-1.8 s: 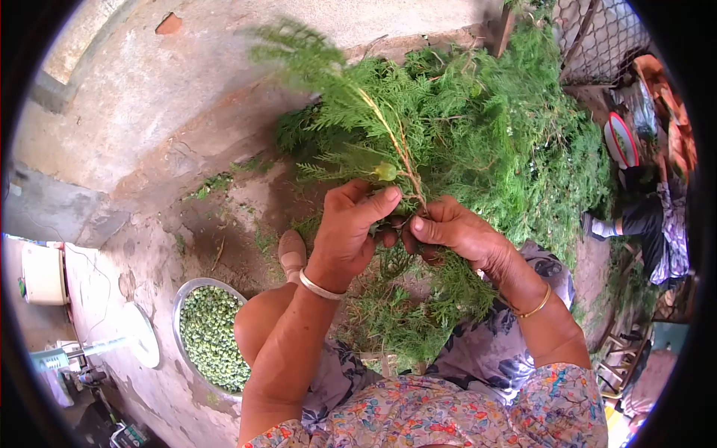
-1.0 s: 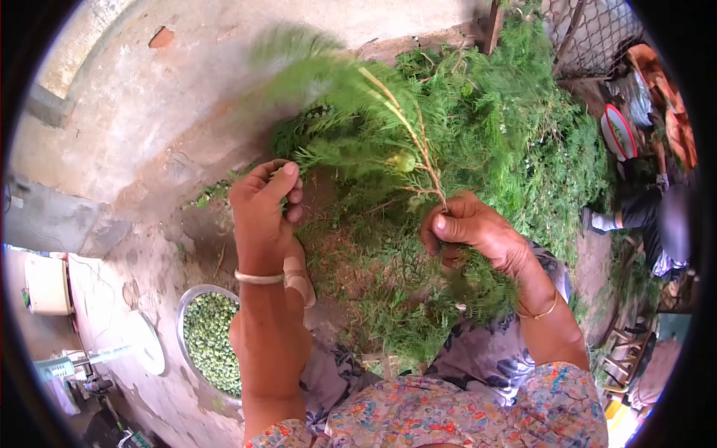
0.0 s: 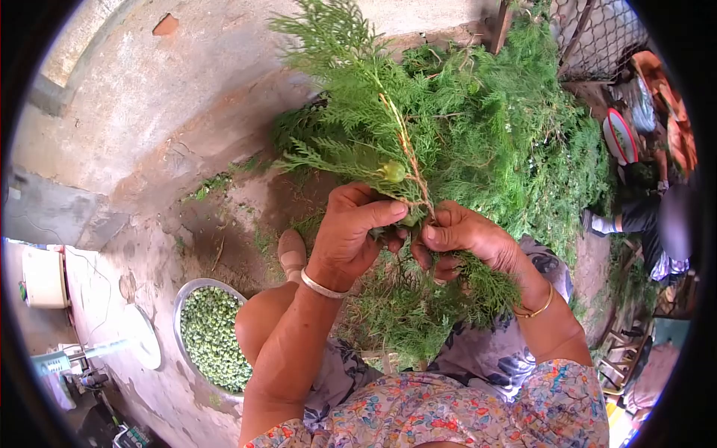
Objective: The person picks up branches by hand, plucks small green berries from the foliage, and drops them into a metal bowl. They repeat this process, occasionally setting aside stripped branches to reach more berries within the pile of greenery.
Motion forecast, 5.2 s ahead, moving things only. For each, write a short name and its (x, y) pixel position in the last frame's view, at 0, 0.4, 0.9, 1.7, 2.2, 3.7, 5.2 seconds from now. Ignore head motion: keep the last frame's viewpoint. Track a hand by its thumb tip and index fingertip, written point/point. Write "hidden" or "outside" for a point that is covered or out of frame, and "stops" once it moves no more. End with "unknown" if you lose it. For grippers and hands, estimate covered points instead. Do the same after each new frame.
slender green cypress sprig: (401, 139) (392, 146) (467, 123) (368, 135) (413, 125) (372, 143) (412, 256)
small handful of green berries: hidden hidden (376, 205) (388, 221) (392, 224) (378, 223) hidden
left hand: (399, 205)/(405, 194) (399, 201)/(397, 189) (367, 181)/(386, 183) (391, 201)/(389, 189) (402, 209)/(396, 202) (381, 202)/(382, 195) (160, 362)/(163, 354)
right hand: (423, 231)/(411, 255) (428, 222)/(425, 250) (425, 198)/(426, 195) (412, 221)/(408, 218) (418, 207)/(416, 196) (406, 215)/(404, 214) (462, 307)/(449, 311)

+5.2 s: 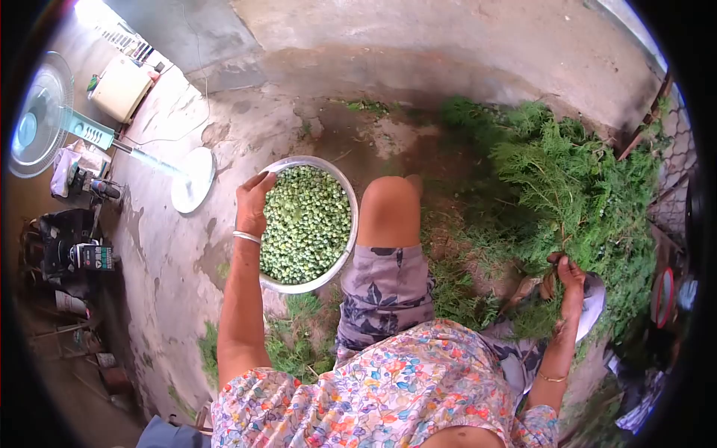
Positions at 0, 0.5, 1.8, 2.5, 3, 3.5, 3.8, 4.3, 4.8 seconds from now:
slender green cypress sprig: (553, 207) (576, 239) (573, 266) (529, 261) (507, 256) (553, 251) (554, 270) (611, 420) hidden
left hand: (273, 173)/(273, 173) (375, 227)/(375, 218) (441, 214)/(452, 230) (527, 277)/(524, 272) (488, 237)/(492, 231) (324, 228)/(319, 217) (313, 227)/(311, 233) (423, 195)/(421, 197) (490, 200)/(487, 196)
right hand: (565, 255)/(551, 261) (571, 300)/(553, 305) (571, 314)/(550, 322) (538, 318)/(550, 300) (517, 345)/(524, 336) (575, 320)/(566, 326) (580, 321)/(566, 324) outside (630, 316)/(631, 313)

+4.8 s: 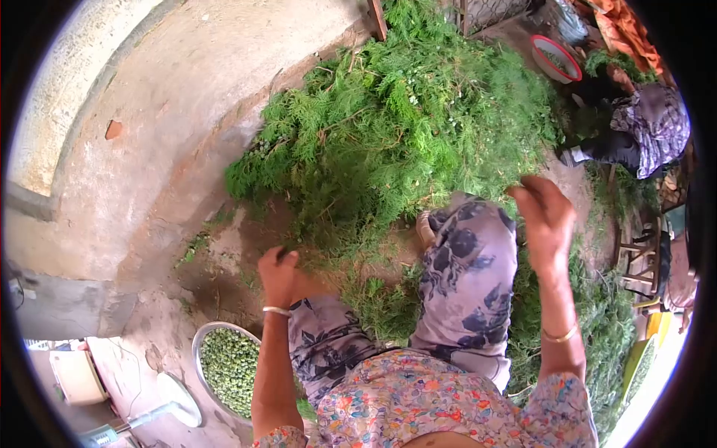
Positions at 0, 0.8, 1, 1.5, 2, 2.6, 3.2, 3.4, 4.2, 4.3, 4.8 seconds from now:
bushy forked cypress branch: (330, 207) (344, 177) (347, 163) (243, 163) (316, 136) (306, 150) (289, 164) (285, 173) (280, 170) (274, 174) (273, 188)
left hand: (290, 253)/(287, 250) (374, 218)/(363, 218) (355, 215)/(359, 220) (260, 231)/(267, 247) (351, 233)/(359, 250) (268, 242)/(265, 233) (276, 254)/(275, 231) (270, 255)/(267, 241) (266, 197)/(264, 187) (270, 193)/(268, 185) (282, 200)/(280, 205)
right hand: (522, 192)/(523, 180) (359, 234)/(352, 220) (355, 216)/(351, 209) (346, 186)/(361, 183) (318, 187)/(334, 191) (343, 201)/(332, 165) (325, 187)/(340, 166) (327, 202)/(341, 169) (325, 211)/(326, 194) (319, 213)/(321, 196) (325, 223)/(322, 206)

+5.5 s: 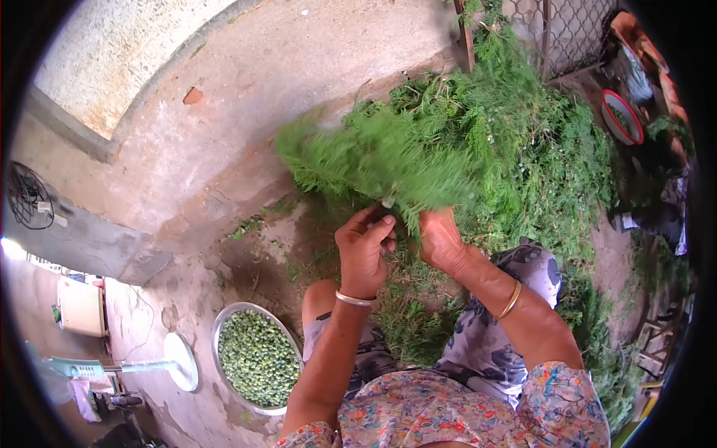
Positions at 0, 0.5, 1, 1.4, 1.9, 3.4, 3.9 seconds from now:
bushy forked cypress branch: (379, 174) (346, 223) (363, 223) (367, 223) (372, 225) (369, 229) (369, 231)
handful of pale green berries: hidden hidden hidden hidden hidden (354, 239) (290, 235)
left hand: (390, 219)/(386, 208) (362, 231)/(367, 220) (273, 259)/(281, 258) (365, 221)/(363, 218) (359, 228)/(360, 228) (357, 217)/(355, 220) (276, 216)/(284, 218)
right hand: (407, 227)/(412, 221) (412, 233)/(407, 228) (421, 226)/(406, 207) (423, 229)/(401, 208) (416, 232)/(397, 214) (419, 241)/(409, 231) (422, 242)/(413, 228)

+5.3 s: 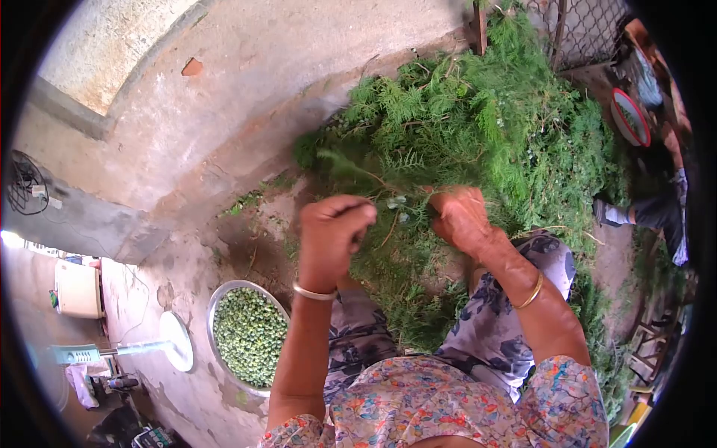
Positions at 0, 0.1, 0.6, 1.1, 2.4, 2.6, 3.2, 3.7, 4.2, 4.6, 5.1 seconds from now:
bushy forked cypress branch: (390, 202) (390, 201) (387, 207) (389, 204) (404, 204) (401, 205) (387, 183) (402, 160) (480, 184) (508, 295) (503, 285)
handful of pale green berries: (364, 212) (368, 212) (367, 223) (378, 210) (385, 209) (381, 211) (314, 244) (302, 266) (326, 290) (385, 335) (469, 346)
left hand: (365, 206)/(368, 203) (381, 213)/(378, 205) (368, 197)/(374, 204) (380, 216)/(384, 198) (401, 211)/(396, 204) (399, 212)/(398, 208) (301, 228)/(317, 222) (280, 248)/(300, 233) (302, 267)/(333, 257) (361, 300)/(408, 308) (464, 313)/(495, 322)
right hand: (440, 216)/(435, 207) (437, 218)/(432, 209) (437, 219)/(432, 211) (442, 210)/(438, 206) (442, 219)/(438, 212) (440, 222)/(436, 215) (440, 199)/(436, 192) (419, 188)/(423, 179) (532, 232)/(524, 226) (547, 369)/(549, 351) (487, 403)/(506, 389)

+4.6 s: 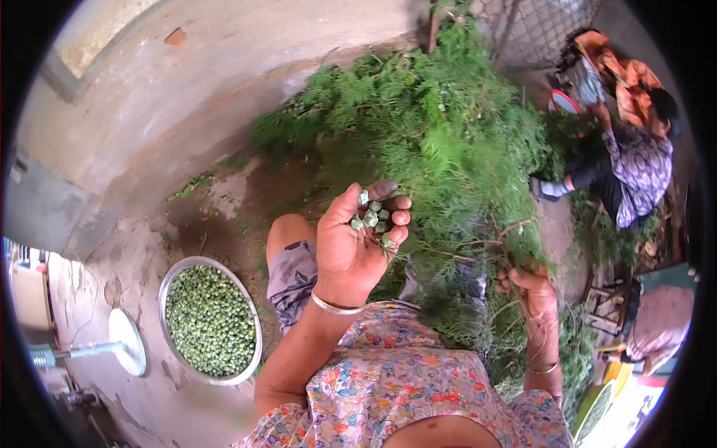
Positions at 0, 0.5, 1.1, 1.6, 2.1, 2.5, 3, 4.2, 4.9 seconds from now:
bushy forked cypress branch: (462, 218) (456, 211) (456, 211) (456, 211) (438, 236) (442, 231) (452, 219) (384, 184) (342, 182)
handful of pale green berries: (373, 217) (442, 239) (448, 252) (405, 257) (252, 299) hidden hidden hidden hidden
left hand: (350, 186)/(391, 186) (432, 207)/(459, 216) (445, 238)/(454, 240) (410, 260)/(411, 254) (240, 293)/(246, 291) (190, 331)/(176, 328) (232, 280)/(230, 277) (413, 231)/(404, 209) (352, 233)/(350, 216)
right hand: (515, 271)/(510, 260) (474, 287)/(487, 270) (471, 260)/(476, 263) (517, 223)/(525, 218) (483, 280)/(491, 274) (485, 261)/(491, 272) (487, 251)/(503, 267) (419, 204)/(430, 206) (488, 178)/(474, 180)

